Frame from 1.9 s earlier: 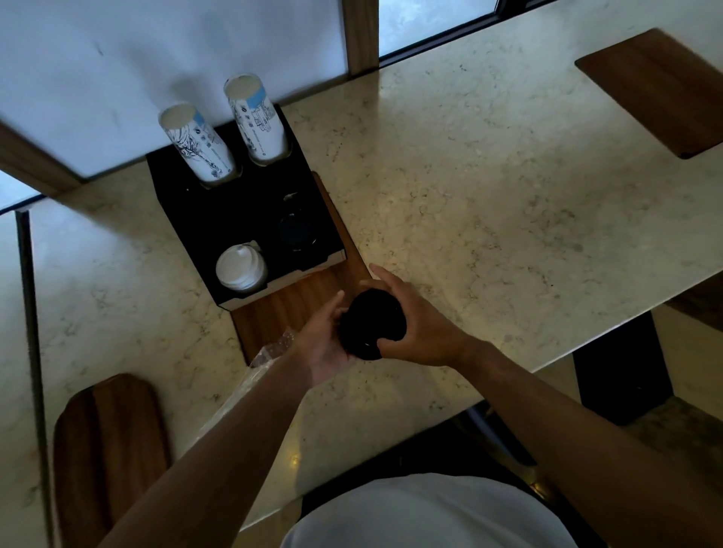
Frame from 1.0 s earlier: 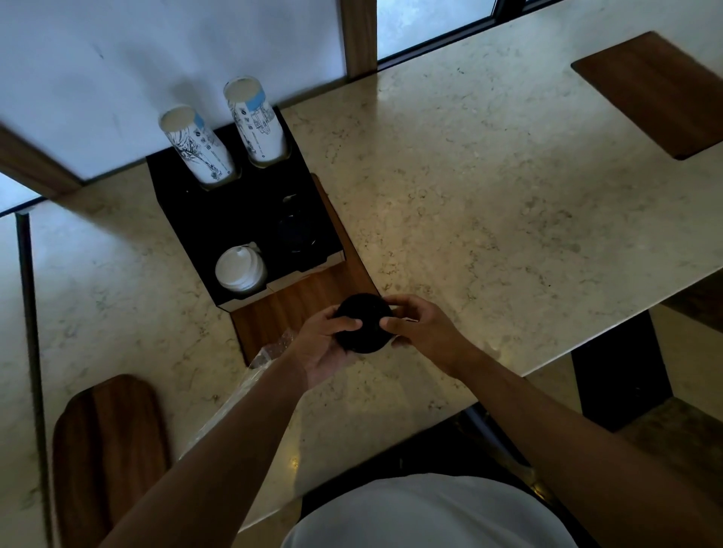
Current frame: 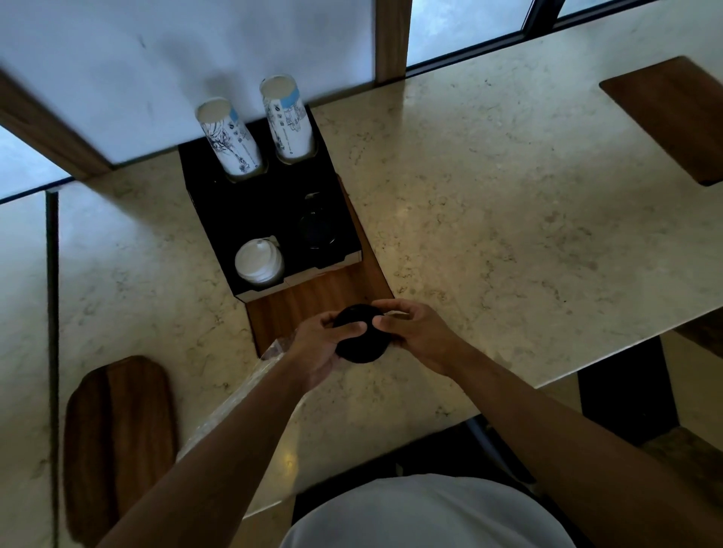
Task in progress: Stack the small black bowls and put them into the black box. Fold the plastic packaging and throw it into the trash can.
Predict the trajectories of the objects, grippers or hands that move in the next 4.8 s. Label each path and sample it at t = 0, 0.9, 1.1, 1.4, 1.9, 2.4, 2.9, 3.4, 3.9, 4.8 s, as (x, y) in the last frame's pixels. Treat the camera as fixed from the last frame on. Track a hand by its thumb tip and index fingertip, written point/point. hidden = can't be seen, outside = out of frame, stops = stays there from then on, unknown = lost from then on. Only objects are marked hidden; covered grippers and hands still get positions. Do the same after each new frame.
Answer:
stack of small black bowls: (361, 333) (327, 242) (318, 229) (314, 223) stops
clear plastic packaging: (243, 393) (243, 393) (243, 393) (243, 393) (243, 393) (243, 393) (243, 393) (243, 393) (243, 393) (243, 438)
left hand: (365, 328)/(358, 316) (303, 256)/(305, 254) (294, 243)/(295, 236) (288, 234)/(290, 231) (293, 235)/(298, 232) (293, 233)/(297, 239) (288, 235)/(292, 237) (267, 264)/(274, 263) (221, 370)/(226, 363) (234, 416)/(239, 412)
right hand: (374, 319)/(372, 303) (343, 229)/(347, 225) (332, 212)/(338, 210) (326, 206)/(332, 196) (328, 213)/(331, 200) (328, 217)/(331, 204) (326, 222)/(338, 194) (340, 260)/(347, 264) (302, 364)/(311, 375) (325, 380)/(328, 402)

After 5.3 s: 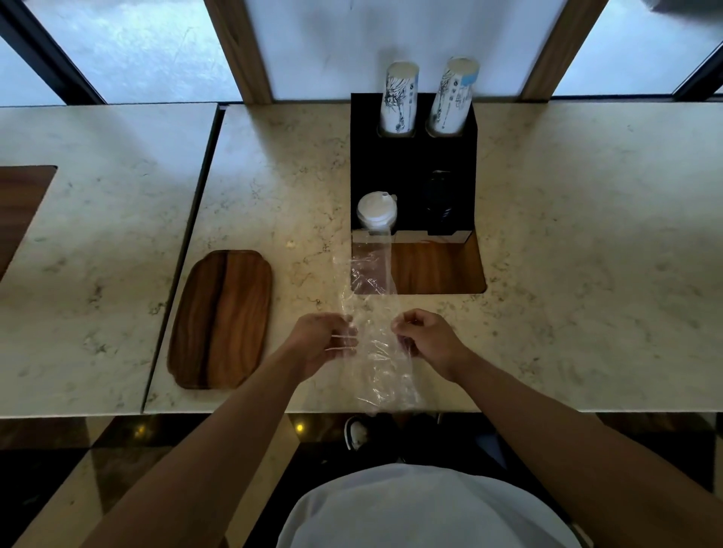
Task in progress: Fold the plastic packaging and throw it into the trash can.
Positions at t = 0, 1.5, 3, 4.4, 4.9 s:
clear plastic packaging: (375, 333) (405, 331) (403, 334) (408, 310) (405, 307)
left hand: (347, 335)/(352, 327) (378, 327)/(386, 308) (392, 330)/(385, 325) (397, 312)/(404, 310) (410, 325)/(406, 290)
right hand: (392, 327)/(393, 329) (429, 314)/(424, 310) (430, 329)/(434, 321) (427, 325)/(433, 283) (429, 312)/(419, 285)

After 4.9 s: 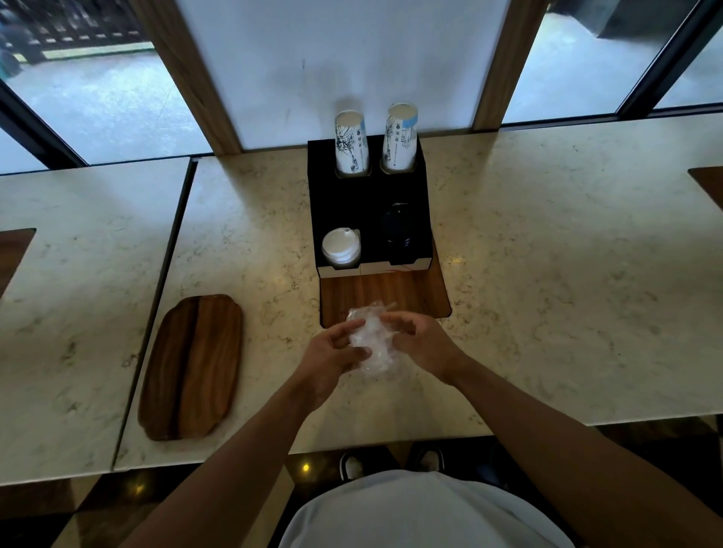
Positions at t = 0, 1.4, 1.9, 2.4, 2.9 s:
clear plastic packaging: (373, 338) (459, 381) (602, 475) (576, 505) (534, 485)
left hand: (370, 356)/(365, 322) (448, 384)/(440, 369) (589, 464)/(583, 452) (566, 489)/(572, 486) (530, 472)/(528, 471)
right hand: (389, 342)/(379, 316) (483, 392)/(485, 384) (623, 495)/(622, 491) (582, 526)/(584, 524) (538, 500)/(538, 496)

